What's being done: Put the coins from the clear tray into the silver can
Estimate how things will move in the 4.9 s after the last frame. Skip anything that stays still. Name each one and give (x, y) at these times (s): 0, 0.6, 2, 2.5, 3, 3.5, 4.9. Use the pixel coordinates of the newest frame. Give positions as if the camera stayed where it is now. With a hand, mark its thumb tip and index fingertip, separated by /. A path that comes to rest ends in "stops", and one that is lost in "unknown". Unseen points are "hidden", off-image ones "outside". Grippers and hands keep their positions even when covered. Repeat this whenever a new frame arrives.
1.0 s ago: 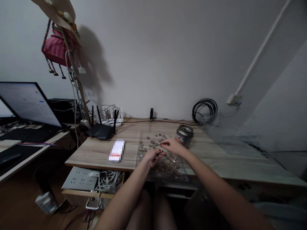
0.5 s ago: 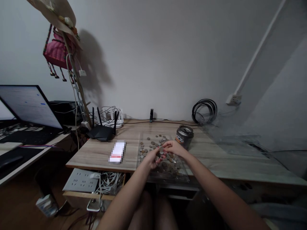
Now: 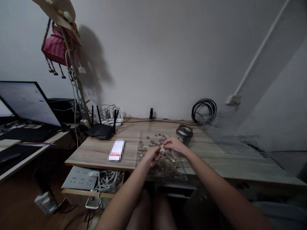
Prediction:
left hand: (160, 146)/(162, 149) (161, 150)/(159, 151) (160, 156)/(162, 152) (161, 149)/(162, 151) (161, 155)/(162, 151) (158, 151)/(159, 149) (155, 153)/(156, 150)
right hand: (163, 148)/(162, 147) (182, 127)/(182, 127) (186, 128)/(185, 127) (160, 150)/(158, 151) (187, 128)/(186, 128) (161, 151)/(161, 153) (186, 127)/(186, 127)

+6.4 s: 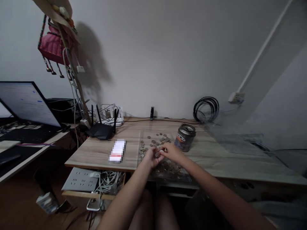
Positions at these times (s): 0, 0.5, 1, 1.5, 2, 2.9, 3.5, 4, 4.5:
left hand: (157, 149)/(160, 148) (161, 152)/(162, 149) (155, 147)/(161, 147) (155, 147)/(162, 149) (154, 146)/(160, 147) (155, 148)/(161, 149) (150, 143)/(157, 142) (154, 142)/(161, 144) (159, 148)/(156, 149)
right hand: (161, 152)/(161, 152) (189, 126)/(189, 127) (161, 152)/(159, 151) (187, 126)/(188, 127) (158, 154)/(156, 155) (186, 127)/(190, 128) (160, 152)/(159, 153) (188, 126)/(189, 127) (158, 153)/(158, 154)

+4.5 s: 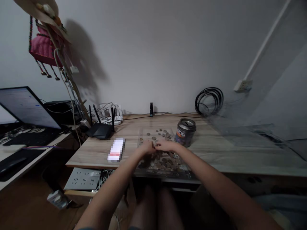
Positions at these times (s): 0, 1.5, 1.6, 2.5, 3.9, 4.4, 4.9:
handful of coins: hidden (161, 161) (161, 161) (155, 153) hidden (158, 156) (158, 158)
left hand: (157, 145)/(153, 146) (163, 161)/(159, 160) (163, 161)/(159, 160) (154, 148)/(159, 146) unknown
right hand: (156, 149)/(157, 151) (167, 165)/(171, 164) (173, 169)/(175, 168) (157, 154)/(153, 153) (162, 141)/(164, 141) (160, 152)/(159, 151) (185, 123)/(185, 124)

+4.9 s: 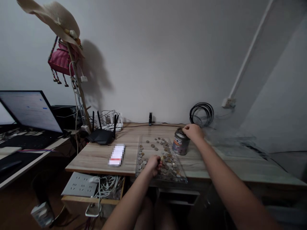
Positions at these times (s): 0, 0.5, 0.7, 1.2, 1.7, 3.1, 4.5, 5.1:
left hand: (161, 157)/(160, 159) (159, 154)/(162, 159) (158, 154)/(162, 158) (157, 153)/(163, 157) (154, 152)/(162, 157) (149, 150)/(156, 151) (159, 165)/(154, 158) (158, 166)/(154, 160)
right hand: (182, 132)/(181, 133) (161, 153)/(162, 155) (164, 151)/(162, 152) (179, 131)/(181, 129) (162, 149)/(162, 151) (176, 133)/(176, 134) unknown

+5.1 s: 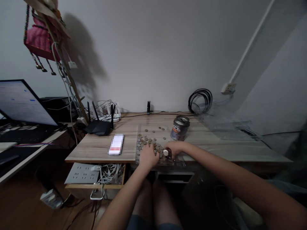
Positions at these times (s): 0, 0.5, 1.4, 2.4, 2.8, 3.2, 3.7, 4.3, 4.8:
silver can: (180, 128) (180, 128) (180, 128) (180, 128) (180, 128) (180, 128) (180, 128) (180, 126) (175, 119)
handful of coins: hidden (156, 151) (150, 146) (146, 144) (146, 145) (151, 147) (153, 127) stops
left hand: (158, 152)/(154, 146) (154, 152)/(156, 152) (150, 146)/(152, 144) (147, 140)/(151, 139) (145, 141)/(149, 140) (153, 142)/(154, 142) (155, 121)/(157, 123) (157, 126)/(159, 127) (157, 123)/(157, 125)
right hand: (174, 160)/(169, 155) (165, 162)/(159, 155) (160, 162)/(161, 162) (148, 143)/(150, 146) (164, 125)/(163, 125) (183, 118)/(183, 118) (154, 124)/(157, 128) (182, 116)/(183, 117) (174, 119)/(178, 111)

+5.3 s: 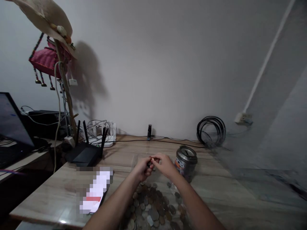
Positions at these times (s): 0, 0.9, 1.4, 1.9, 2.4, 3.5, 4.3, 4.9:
handful of coins: (149, 165) (153, 167) (154, 172) (155, 167) (152, 171) (152, 171) (149, 170) hidden
left hand: (152, 157)/(153, 162) (157, 162)/(158, 166) (161, 167)/(160, 171) (159, 163)/(160, 168) (160, 164)/(156, 168) (157, 165)/(159, 165) (151, 156)/(158, 162) (142, 150)/(154, 154)
right hand: (150, 160)/(147, 160) (162, 156)/(159, 155) (190, 150)/(190, 150) (158, 160)/(155, 160) (189, 149)/(189, 149) (189, 150)/(188, 150) (183, 148)/(181, 148) (149, 168)/(146, 168)

